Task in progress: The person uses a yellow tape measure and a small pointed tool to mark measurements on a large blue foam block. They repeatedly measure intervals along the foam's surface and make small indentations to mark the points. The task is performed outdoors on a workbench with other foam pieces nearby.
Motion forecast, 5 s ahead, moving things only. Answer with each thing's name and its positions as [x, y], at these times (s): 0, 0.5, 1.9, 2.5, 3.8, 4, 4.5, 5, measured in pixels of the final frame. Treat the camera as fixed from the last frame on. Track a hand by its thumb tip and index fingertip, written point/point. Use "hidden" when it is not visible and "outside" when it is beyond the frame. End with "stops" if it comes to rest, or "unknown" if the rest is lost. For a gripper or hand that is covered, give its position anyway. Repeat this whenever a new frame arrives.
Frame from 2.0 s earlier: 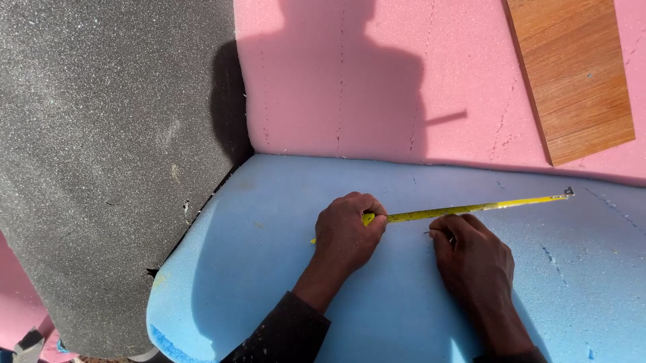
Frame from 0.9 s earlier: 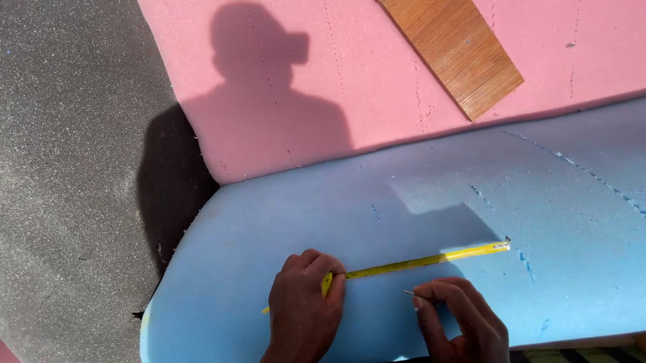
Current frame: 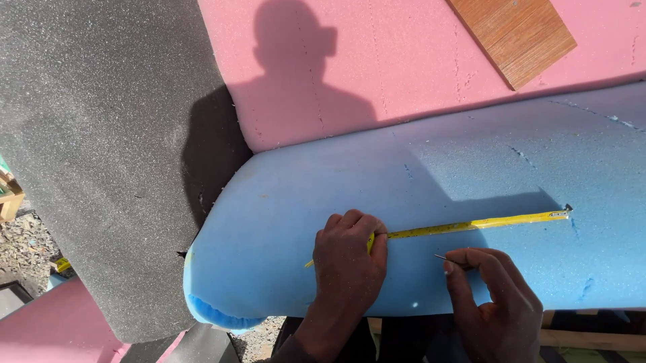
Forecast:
yellow tape measure: [449, 228] [429, 235] [453, 248] [478, 305] [467, 315] [472, 311] stops
small metal nail: [443, 258] [432, 238] [443, 305] [451, 356] [448, 318] [444, 303] [442, 302] [443, 314]
left hand: [381, 233]/[383, 235] [379, 235]/[382, 237] [379, 252]/[383, 253] [398, 305]/[400, 301] [391, 309]/[393, 310] stops
right hand: [451, 266]/[451, 260] [442, 244]/[440, 242] [451, 316]/[447, 312] outside/[460, 361] [456, 323]/[456, 327] [451, 306]/[454, 310] [450, 307]/[449, 313] [448, 323]/[450, 329]

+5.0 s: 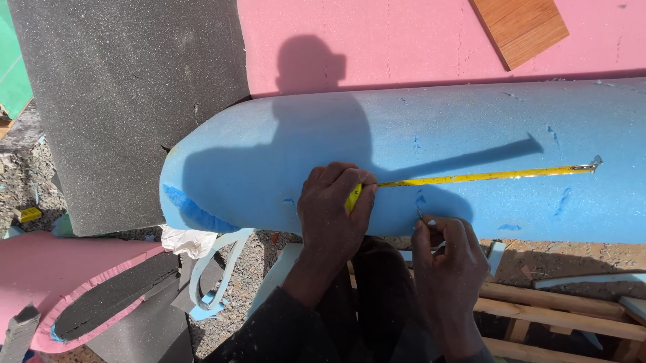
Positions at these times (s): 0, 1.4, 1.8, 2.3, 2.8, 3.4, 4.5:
yellow tape measure: [454, 178] [332, 83] [336, 84] [317, 81] [314, 79] [329, 65] [321, 91]
small metal nail: [421, 215] [443, 110] [490, 202] [343, 74] [327, 84] [325, 91] [325, 115]
left hand: [372, 184]/[372, 182] [290, 85]/[297, 89] [295, 84]/[300, 89] [293, 84]/[298, 87] [290, 81]/[293, 83] [285, 80]/[291, 83] [270, 96]/[271, 102]
right hand: [425, 225]/[427, 231] [447, 107]/[453, 118] [483, 222]/[496, 200] [344, 70]/[348, 75] [330, 82]/[332, 86] [328, 88]/[330, 90] [330, 113]/[333, 113]

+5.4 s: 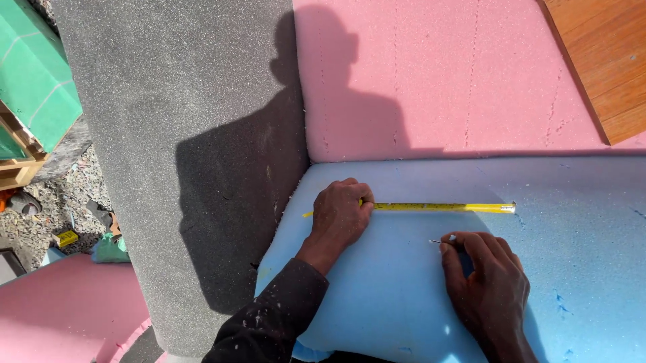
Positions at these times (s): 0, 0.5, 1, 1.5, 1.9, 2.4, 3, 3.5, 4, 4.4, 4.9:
yellow tape measure: [426, 207] [404, 207] [402, 208] [403, 202] [427, 203] [429, 274] [451, 294] [420, 297] [438, 299] [428, 286] [447, 297]
small metal nail: [437, 242] [416, 207] [411, 207] [412, 208] [438, 251] [609, 280] [610, 292] [431, 299] [426, 311] [422, 288] [428, 311]
left hand: [364, 203]/[368, 209] [366, 203]/[371, 207] [364, 203]/[371, 208] [360, 201]/[367, 206] [363, 203]/[365, 207] [359, 266]/[361, 269] [376, 284]/[377, 285] [370, 286]/[374, 289] [369, 284]/[371, 284] [366, 283]/[368, 282] [365, 289]/[369, 292]
right hand: [447, 246]/[446, 243] [422, 206]/[423, 206] [419, 208]/[418, 209] [418, 206]/[417, 207] [448, 257]/[445, 255] [616, 284]/[619, 288] [623, 298]/[619, 298] [438, 307]/[436, 302] [431, 321]/[433, 315] [431, 295]/[431, 287] [436, 318]/[435, 310]

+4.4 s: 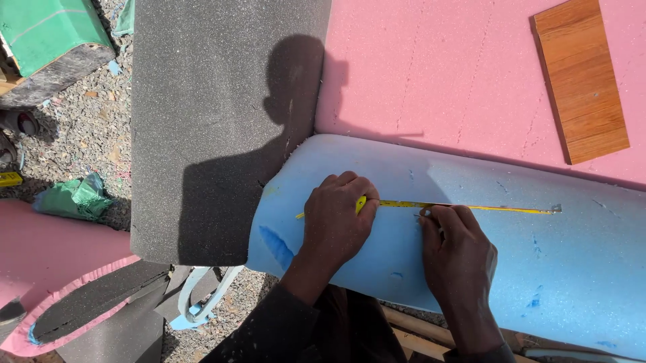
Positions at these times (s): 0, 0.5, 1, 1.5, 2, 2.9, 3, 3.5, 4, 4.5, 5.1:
yellow tape measure: [429, 205] [446, 210] [453, 276] [451, 285] [450, 284] [452, 275] [451, 276] [453, 275] [375, 210] [349, 201] [332, 211]
small metal nail: [420, 214] [422, 236] [453, 309] [480, 326] [436, 296] [426, 277] [422, 276] [440, 330] [464, 258] [457, 242] [461, 245]
left hand: [372, 198]/[372, 201] [372, 201]/[374, 206] [377, 258]/[381, 260] [381, 266]/[381, 268] [380, 263]/[380, 265] [380, 260]/[378, 263] [378, 262]/[378, 265] [375, 261]/[377, 264] [308, 209]/[314, 210] [290, 191]/[296, 190] [306, 200]/[306, 208]
right hand: [428, 218]/[427, 215] [429, 239]/[427, 237] [455, 313]/[453, 316] [482, 331]/[485, 341] [439, 298]/[441, 314] [430, 284]/[431, 295] [426, 282]/[428, 292] [446, 338]/[447, 334] [472, 273]/[468, 270] [464, 249]/[461, 251] [469, 255]/[462, 259]

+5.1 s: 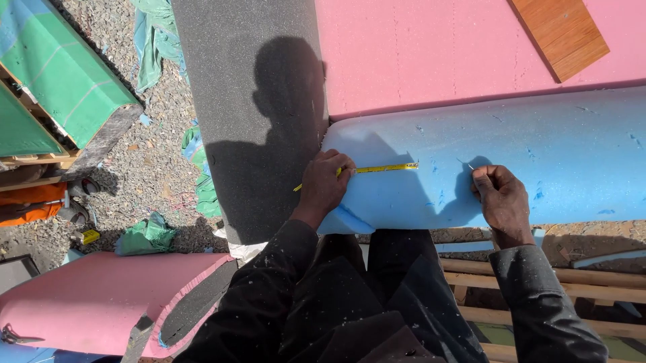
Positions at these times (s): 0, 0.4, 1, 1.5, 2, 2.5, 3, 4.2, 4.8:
yellow tape measure: [370, 169] [388, 169] [366, 171] [361, 173] [350, 172] [351, 171] [344, 172] [358, 150] [366, 163]
small metal nail: [470, 167] [414, 189] [409, 193] [372, 176] [350, 178] [351, 182] [344, 176] [347, 198] [365, 230]
left hand: [350, 167]/[351, 173] [366, 166]/[368, 169] [325, 173]/[327, 173] [324, 171]/[327, 173] [324, 170]/[327, 171] [323, 170]/[326, 170] [326, 168]/[327, 168] [319, 164]/[321, 164] [324, 170]/[326, 170]
right hand: [478, 172]/[474, 177] [425, 192]/[422, 195] [414, 195]/[415, 196] [376, 176]/[379, 184] [353, 178]/[352, 177] [357, 183]/[350, 178] [348, 176]/[345, 173] [350, 197]/[349, 196] [369, 229]/[369, 227]

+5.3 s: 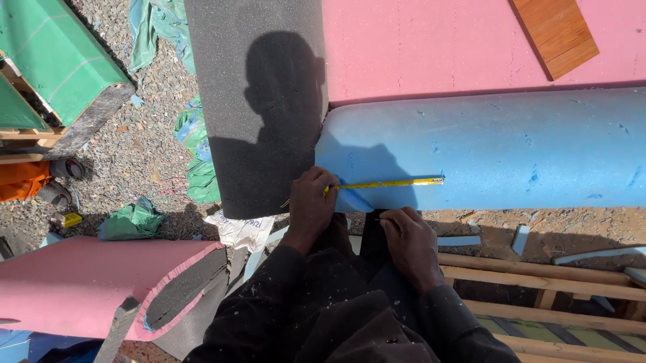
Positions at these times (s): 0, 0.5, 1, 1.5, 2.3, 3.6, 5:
yellow tape measure: [378, 184] [377, 180] [371, 163] [370, 162] [365, 145] [391, 98] [384, 104]
small metal nail: [380, 219] [359, 195] [354, 180] [355, 193] [357, 173] [440, 109] [420, 99]
left hand: [335, 186]/[337, 186] [337, 182]/[335, 184] [331, 177]/[330, 176] [331, 178]/[330, 176] [327, 169]/[327, 168] [348, 103]/[354, 109] [345, 111]/[351, 113]
right hand: [383, 220]/[382, 219] [364, 195]/[364, 194] [359, 175]/[358, 178] [361, 189]/[360, 193] [361, 170]/[362, 172] [446, 110]/[446, 111] [423, 94]/[422, 102]

